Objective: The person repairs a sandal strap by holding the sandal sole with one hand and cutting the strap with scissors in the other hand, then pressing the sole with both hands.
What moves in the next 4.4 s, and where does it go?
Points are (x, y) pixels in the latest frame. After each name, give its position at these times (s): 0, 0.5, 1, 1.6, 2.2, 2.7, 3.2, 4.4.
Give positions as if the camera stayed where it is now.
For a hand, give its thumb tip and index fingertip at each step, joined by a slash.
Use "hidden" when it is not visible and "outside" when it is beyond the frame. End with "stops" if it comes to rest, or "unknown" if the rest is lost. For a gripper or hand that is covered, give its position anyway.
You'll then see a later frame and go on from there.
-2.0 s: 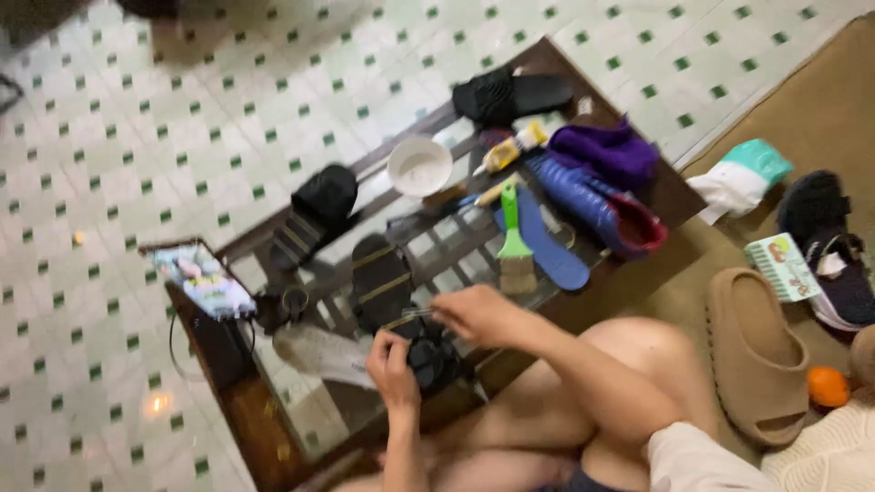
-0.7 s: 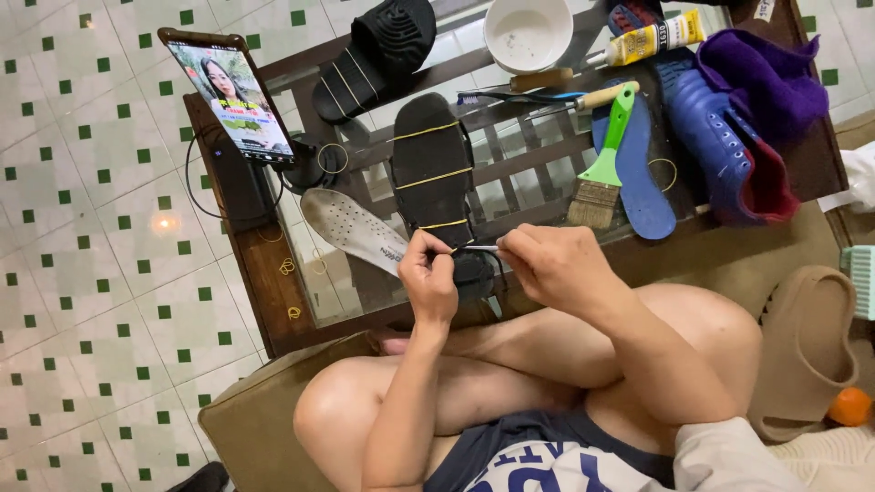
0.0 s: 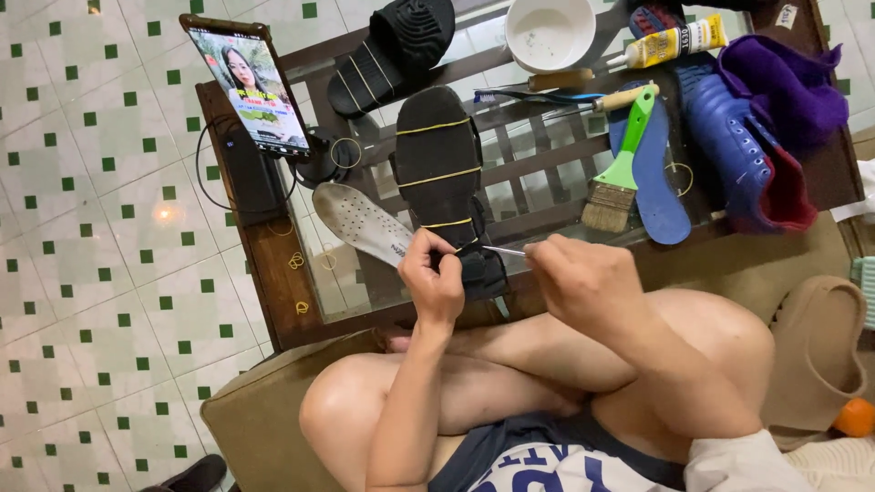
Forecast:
black sandal with rubber bands around its sole: (443, 189) (466, 198) (467, 195) (461, 188) (475, 187) (486, 187) stops
small metal snips: (511, 251) (511, 251) (503, 249) (499, 245) (515, 245) (526, 243) (529, 237) (534, 252)
left hand: (449, 260)/(454, 257) (463, 267)/(469, 266) (463, 263)/(470, 262) (460, 262)/(467, 258) (467, 259)/(474, 258) (474, 250)/(480, 251) (488, 241)/(479, 228) (481, 237)/(482, 232)
right hand: (534, 253)/(536, 259) (532, 247)/(533, 253) (540, 245)/(517, 237) (523, 245)/(514, 239) (545, 245)/(523, 237) (560, 247)/(548, 228) (562, 244)/(553, 226) (576, 259)/(566, 262)

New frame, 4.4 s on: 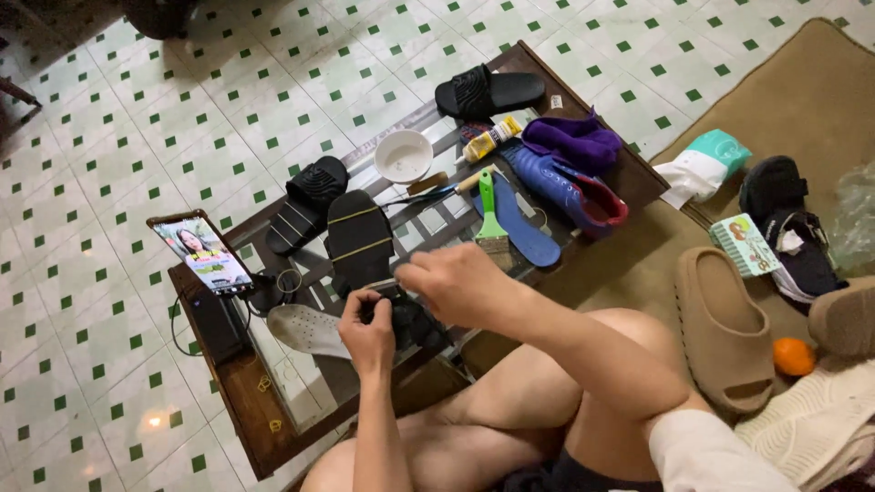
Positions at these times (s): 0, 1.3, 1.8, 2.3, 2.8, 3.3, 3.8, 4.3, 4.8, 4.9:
black sandal with rubber bands around its sole: (370, 267) (377, 260) (374, 263) (384, 266) (384, 265) (379, 267) (389, 267) (384, 268) (403, 266) (401, 266)
small metal snips: (391, 282) (395, 290) (395, 296) (395, 294) (395, 301) (393, 306) (396, 322) (399, 304) stops
left hand: (382, 303)/(381, 299) (391, 304)/(388, 298) (391, 307)/(390, 303) (398, 311)/(396, 303) (405, 309)/(401, 301) (398, 315)/(395, 310) (403, 317)/(401, 312) (402, 314)/(399, 315) (413, 316)/(412, 309) (413, 313)/(412, 306)
right hand: (422, 278)/(412, 281) (405, 297)/(395, 288) (405, 299)/(401, 295) (407, 304)/(409, 299) (404, 307)/(404, 293) (411, 306)/(398, 292) (404, 297)/(407, 295) (414, 303)/(397, 293) stops

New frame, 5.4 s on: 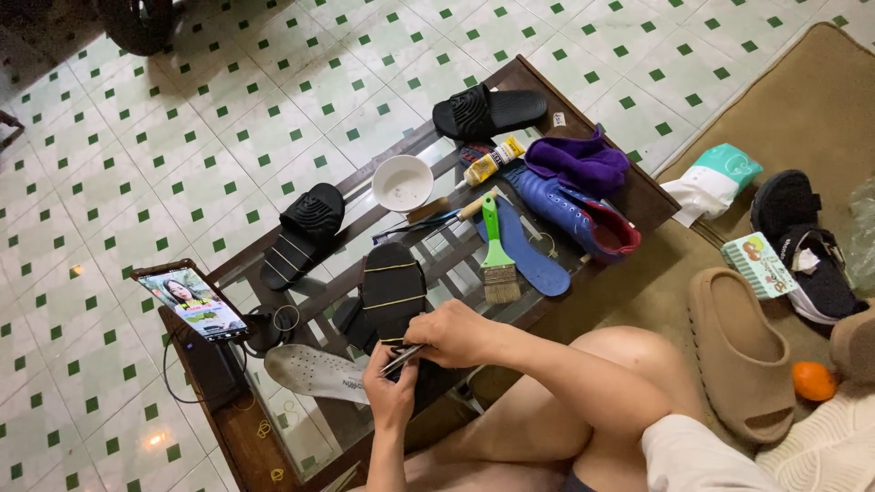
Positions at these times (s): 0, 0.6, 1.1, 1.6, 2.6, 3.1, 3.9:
black sandal with rubber bands around its sole: (394, 312) (398, 311) (387, 313) (389, 315) (374, 316) (389, 319) (353, 328)
small metal snips: (403, 357) (401, 362) (405, 357) (401, 347) (401, 338) (449, 306) (422, 338)
left hand: (413, 357)/(408, 362) (417, 360)/(412, 355) (409, 359)/(407, 358) (404, 355)/(406, 360) (394, 365)/(401, 358) (399, 373)/(393, 362) (373, 364)/(385, 363)
right hand: (421, 352)/(420, 344) (416, 348)/(409, 343) (421, 353)/(416, 346) (403, 344)/(404, 344) (396, 340)/(405, 346) (436, 321)/(449, 319) (413, 351)/(412, 354)

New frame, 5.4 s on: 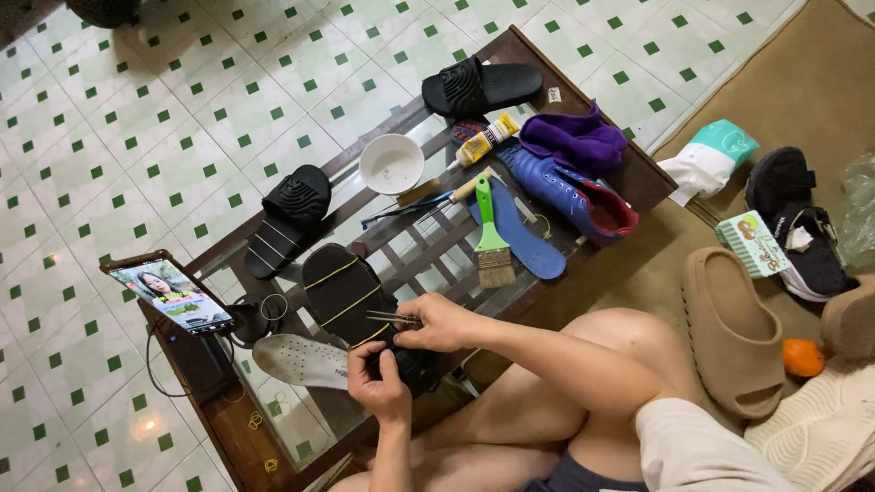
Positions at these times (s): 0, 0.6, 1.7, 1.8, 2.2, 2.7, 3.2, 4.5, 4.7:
left hand: (386, 356)/(382, 347) (385, 357)/(381, 349) (379, 354)/(378, 350) (376, 355)/(377, 352) (373, 359)/(373, 354) (374, 361)/(374, 352) (367, 360)/(373, 354) (385, 346)/(381, 345) (386, 346)/(380, 350)

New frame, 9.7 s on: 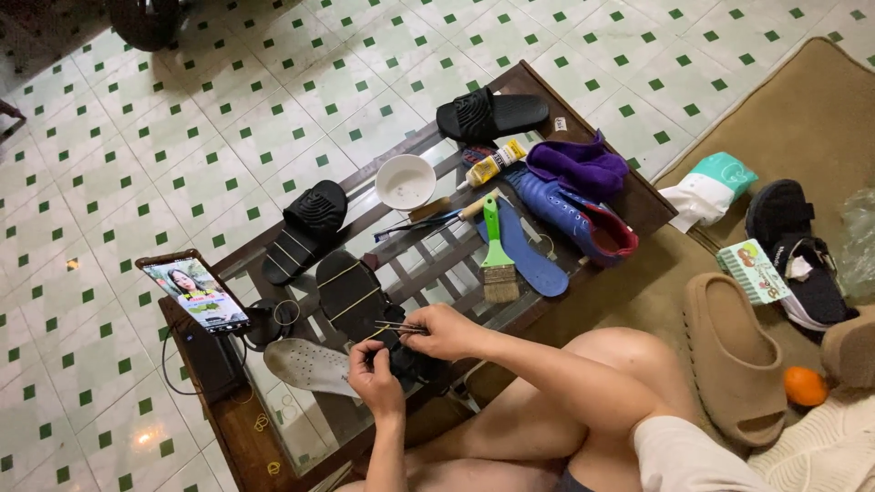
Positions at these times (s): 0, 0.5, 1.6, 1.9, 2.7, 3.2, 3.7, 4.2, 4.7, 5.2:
small metal snips: (401, 327) (401, 327) (403, 326) (404, 327) (403, 326) (400, 329) (400, 326) (398, 330) (447, 298) hidden
right hand: (410, 340)/(409, 341) (412, 341)/(410, 342) (412, 341)/(410, 340) (413, 340)/(411, 341) (408, 340)/(407, 337) (405, 345)/(406, 341) (403, 341)/(402, 334) (405, 347)/(403, 339) (431, 316)/(422, 308) (497, 227)/(478, 210)

